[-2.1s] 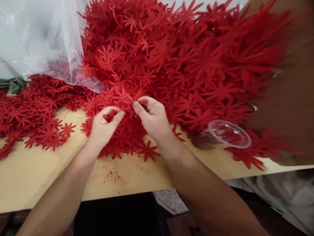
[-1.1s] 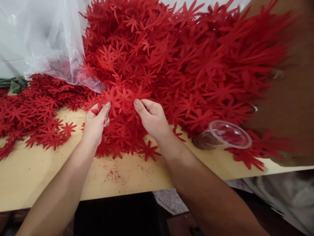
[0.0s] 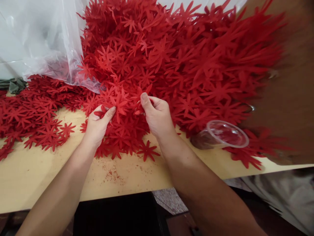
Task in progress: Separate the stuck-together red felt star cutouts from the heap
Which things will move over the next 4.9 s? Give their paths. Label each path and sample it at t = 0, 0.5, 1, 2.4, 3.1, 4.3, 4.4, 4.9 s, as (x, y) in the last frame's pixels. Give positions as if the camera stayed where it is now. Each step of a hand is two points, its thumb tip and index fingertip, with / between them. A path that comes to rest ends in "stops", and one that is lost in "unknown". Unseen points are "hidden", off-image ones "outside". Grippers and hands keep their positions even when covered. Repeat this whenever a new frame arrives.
stack of red felt star cutouts: (117, 104) (119, 113) (115, 103) (117, 105) (118, 107) (107, 103) (106, 103) (117, 108)
left hand: (118, 107)/(111, 115) (128, 114)/(125, 113) (112, 104)/(106, 110) (120, 109)/(119, 109) (119, 107)/(117, 109) (108, 103)/(102, 103) (110, 103)/(103, 99) (120, 109)/(116, 115)
right hand: (141, 93)/(145, 110) (130, 105)/(128, 117) (136, 98)/(137, 95) (134, 99)/(142, 114) (119, 114)/(125, 116) (142, 95)/(141, 109) (138, 97)/(139, 109) (123, 110)/(128, 117)

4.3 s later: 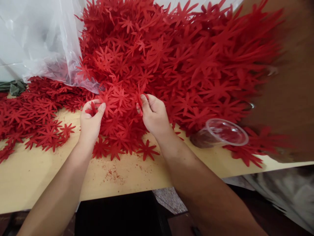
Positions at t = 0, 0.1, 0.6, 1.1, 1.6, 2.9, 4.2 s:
stack of red felt star cutouts: (105, 103) (105, 104) (116, 108) (102, 104) (104, 106) (116, 107) hidden
large heap of red felt star cutouts: (168, 69) (168, 69) (168, 69) (168, 69) (168, 69) (168, 69) (157, 68)
left hand: (107, 103)/(100, 103) (108, 103)/(102, 99) (119, 109)/(115, 115) (103, 102)/(96, 107) (109, 104)/(103, 97) (116, 108)/(113, 112) (97, 114)/(96, 108)
right hand: (139, 95)/(139, 109) (136, 97)/(138, 108) (121, 110)/(126, 117) (127, 106)/(130, 107) (132, 102)/(135, 103) (123, 109)/(123, 109) (107, 149)/(114, 108)

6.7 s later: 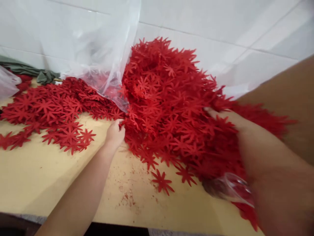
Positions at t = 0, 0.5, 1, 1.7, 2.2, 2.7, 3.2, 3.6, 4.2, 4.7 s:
stack of red felt star cutouts: hidden hidden hidden hidden hidden hidden (129, 127) (144, 132) (148, 130) (132, 124)
large heap of red felt star cutouts: hidden hidden (182, 115) (198, 113) stops
clear plastic cup: (229, 188) (229, 188) (229, 188) (226, 185) (230, 187) (234, 189) (239, 192) stops
left hand: (123, 125)/(125, 121) (125, 124)/(124, 125) (121, 122)/(122, 121) (117, 121)/(118, 119) (117, 122)/(118, 120) (117, 125)/(119, 120) (125, 123)/(128, 125) (145, 131)/(143, 129) (149, 134)/(147, 131) (126, 123)/(126, 122)

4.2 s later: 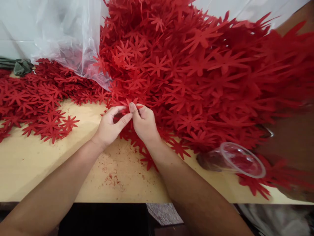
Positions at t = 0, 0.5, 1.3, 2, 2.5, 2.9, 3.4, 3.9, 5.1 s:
stack of red felt star cutouts: (129, 108) (113, 105) (114, 105) (124, 108) (125, 108) (123, 108) (127, 106) (111, 102) (121, 107)
left hand: (129, 113)/(129, 110) (106, 105)/(106, 104) (112, 104)/(112, 106) (120, 108)/(119, 107) (123, 113)/(121, 107) (122, 115)/(121, 110) (128, 114)/(124, 108) (108, 102)/(108, 105) (122, 109)/(119, 114)
right hand: (129, 102)/(130, 116) (122, 112)/(121, 113) (120, 113)/(120, 112) (127, 107)/(130, 115) (128, 109)/(128, 111) (123, 111)/(124, 110) (128, 105)/(135, 119) (129, 109)/(134, 112) (122, 110)/(127, 119)

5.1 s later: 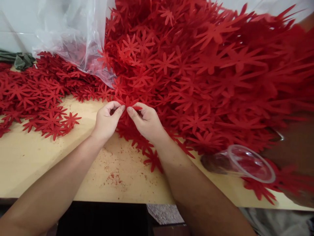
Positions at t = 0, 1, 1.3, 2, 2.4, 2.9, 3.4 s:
stack of red felt star cutouts: (125, 105) (133, 106) (123, 102) (128, 98) (129, 100) hidden hidden
left hand: (126, 107)/(123, 111) (133, 109)/(129, 106) (122, 103)/(118, 111) (124, 104)/(120, 109) (125, 106)/(121, 110) (130, 112)/(130, 112) (129, 115)/(133, 111)
right hand: (126, 108)/(131, 117) (134, 100)/(143, 116) (130, 104)/(141, 117) (125, 103)/(129, 106) (132, 104)/(134, 106) (156, 110)/(155, 99) (237, 142)/(244, 136)

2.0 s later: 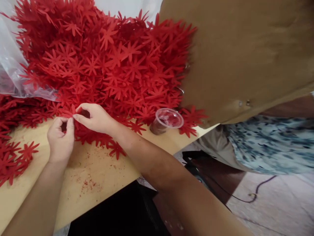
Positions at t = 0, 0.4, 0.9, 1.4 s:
left hand: (72, 120)/(71, 124) (74, 120)/(74, 125) (82, 123)/(84, 122) (83, 125)/(86, 120)
right hand: (69, 119)/(75, 119) (79, 116)/(81, 117) (102, 112)/(99, 103) (155, 114)/(157, 107)

